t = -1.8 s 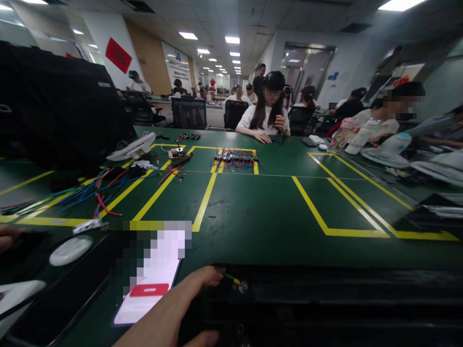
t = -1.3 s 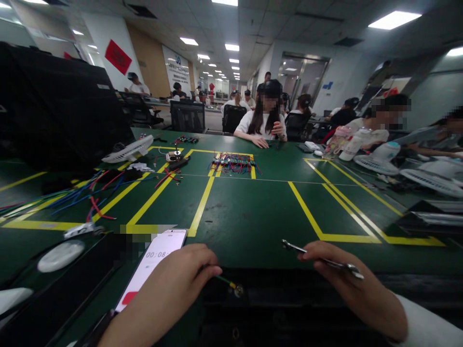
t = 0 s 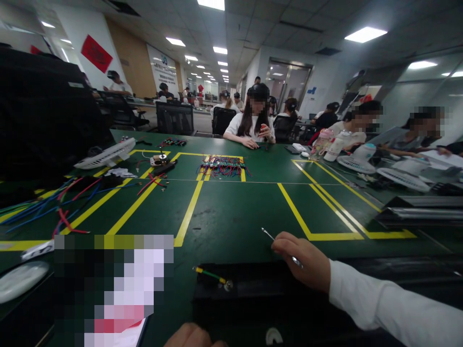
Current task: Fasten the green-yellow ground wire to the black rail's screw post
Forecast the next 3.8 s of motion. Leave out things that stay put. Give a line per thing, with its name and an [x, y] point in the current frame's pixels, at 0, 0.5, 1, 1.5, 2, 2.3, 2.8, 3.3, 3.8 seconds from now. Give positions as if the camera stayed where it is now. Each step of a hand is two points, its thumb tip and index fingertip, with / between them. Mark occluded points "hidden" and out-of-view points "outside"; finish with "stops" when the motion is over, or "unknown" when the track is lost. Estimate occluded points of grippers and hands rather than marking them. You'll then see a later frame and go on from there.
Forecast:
silver open-end wrench: [282, 248] [283, 267] [253, 290] [253, 289] [252, 290] [260, 268] [249, 295] [248, 285] [256, 288]
green-yellow ground wire: [211, 275] [211, 275] [207, 287] [209, 287] [205, 291] stops
right hand: [273, 257]/[270, 252] [276, 269]/[268, 271] [241, 305]/[240, 301] [246, 295]/[244, 294] [243, 299]/[239, 305] [253, 271]/[252, 276] [242, 300]/[243, 299] [244, 293]/[242, 292] [252, 293]/[251, 293]

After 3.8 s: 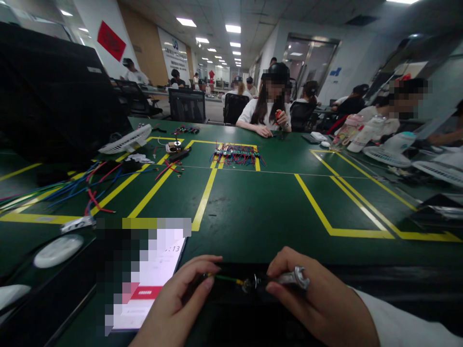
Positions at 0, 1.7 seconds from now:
left hand: [209, 275]/[219, 272] [206, 272]/[206, 257]
right hand: [274, 285]/[274, 285] [266, 291]/[266, 290]

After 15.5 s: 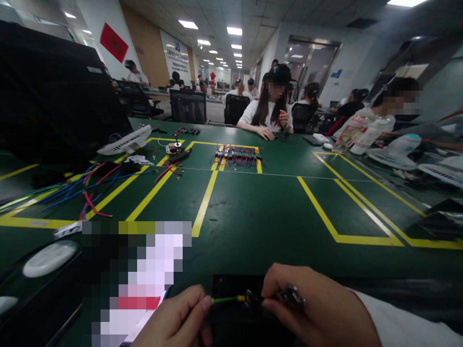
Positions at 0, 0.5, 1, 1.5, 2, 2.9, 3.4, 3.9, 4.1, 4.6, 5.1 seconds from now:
right hand: [273, 304]/[269, 307] [277, 301]/[270, 303] [268, 308]/[269, 308] [276, 309]/[270, 316] [270, 316]/[274, 318] [275, 309]/[270, 313] [269, 313]/[269, 311] [272, 313]/[268, 314] [276, 313]/[268, 320] [271, 308]/[272, 308] [272, 309]/[268, 313]

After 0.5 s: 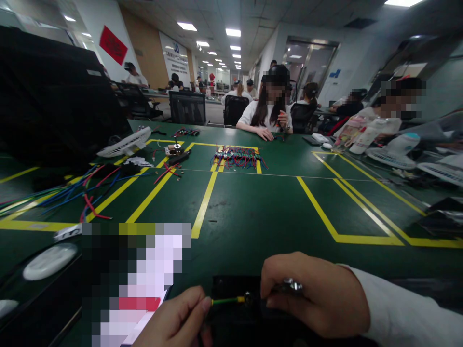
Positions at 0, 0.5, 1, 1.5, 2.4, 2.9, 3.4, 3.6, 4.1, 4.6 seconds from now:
silver open-end wrench: [275, 289] [276, 301] [276, 299] [279, 304] [277, 297] [277, 305] [276, 298] [275, 298] [281, 301] [275, 299]
right hand: [276, 302]/[269, 303] [268, 309]/[269, 309] [275, 310]/[269, 317] [270, 317]/[274, 318] [274, 310]/[269, 314] [268, 314]/[268, 312] [272, 314]/[268, 315] [275, 313]/[267, 321] [270, 309]/[272, 309] [271, 310]/[268, 314]

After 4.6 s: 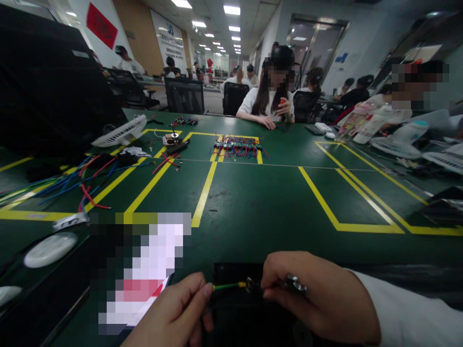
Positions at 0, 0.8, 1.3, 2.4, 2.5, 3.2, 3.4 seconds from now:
silver open-end wrench: [276, 284] [284, 278] [276, 286] [277, 286] [277, 286] [282, 266] [281, 283]
right hand: [273, 295]/[270, 299] [279, 287]/[278, 288] [272, 295]/[268, 299] [271, 295]/[269, 297] [272, 295]/[269, 298] [273, 281]/[271, 288] [272, 293]/[275, 295]

